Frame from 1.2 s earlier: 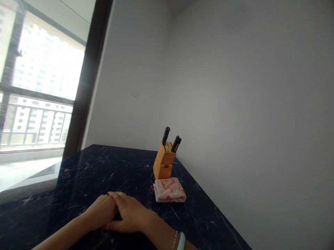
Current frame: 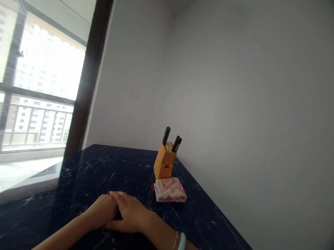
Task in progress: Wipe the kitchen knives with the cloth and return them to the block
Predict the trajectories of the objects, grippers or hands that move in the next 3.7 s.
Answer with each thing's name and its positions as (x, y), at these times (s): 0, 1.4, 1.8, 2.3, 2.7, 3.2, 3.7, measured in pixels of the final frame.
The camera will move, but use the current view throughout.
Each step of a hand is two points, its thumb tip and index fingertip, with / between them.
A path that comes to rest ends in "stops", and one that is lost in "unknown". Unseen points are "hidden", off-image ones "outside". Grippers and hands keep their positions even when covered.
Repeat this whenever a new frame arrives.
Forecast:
wooden knife block: (164, 162) (164, 162) (164, 162) (164, 162) (163, 161) (135, 160) (122, 158)
large black-handled knife: (166, 138) (166, 138) (166, 138) (166, 138) (166, 137) (138, 133) (124, 132)
left hand: (117, 209)/(124, 206) (117, 209)/(123, 206) (117, 209)/(123, 207) (118, 203)/(118, 210) (118, 204)/(118, 209) (118, 206)/(117, 209) (109, 190)/(111, 191)
right hand: (104, 234)/(111, 191) (105, 233)/(111, 191) (103, 235)/(110, 191) (167, 159)/(177, 156) (158, 168)/(169, 160) (128, 168)/(142, 158) (114, 170)/(128, 158)

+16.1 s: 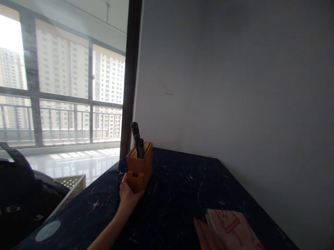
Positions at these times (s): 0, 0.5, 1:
folded white cloth with red pattern: (234, 230) (220, 228) (131, 216)
left hand: (141, 188)/(127, 174) (144, 197)/(146, 190) (171, 242)/(175, 230)

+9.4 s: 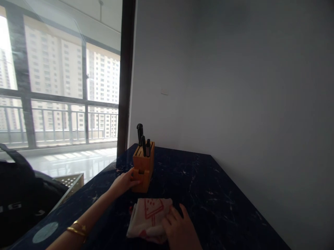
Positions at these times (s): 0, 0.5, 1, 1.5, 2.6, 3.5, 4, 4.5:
wooden knife block: (143, 168) (180, 172) (192, 170) (189, 171) stops
folded white cloth with red pattern: (150, 218) (172, 216) (185, 208) (184, 206) (193, 205) stops
large black-handled knife: (140, 135) (177, 141) (189, 141) (190, 142) (190, 142) (193, 131) (157, 142) (162, 205)
left hand: (140, 181)/(138, 171) (176, 186)/(173, 174) (188, 185)/(180, 170) (176, 213)/(173, 219) (169, 219)/(162, 232) (168, 219)/(163, 230) (169, 220)/(163, 232) (163, 219)/(169, 224)
right hand: (167, 223)/(163, 223) (194, 218)/(186, 221) (204, 211)/(195, 209) (205, 220)/(192, 208) (192, 161)/(189, 153) (195, 113)/(198, 116) (157, 145)/(163, 132) (165, 231)/(158, 224)

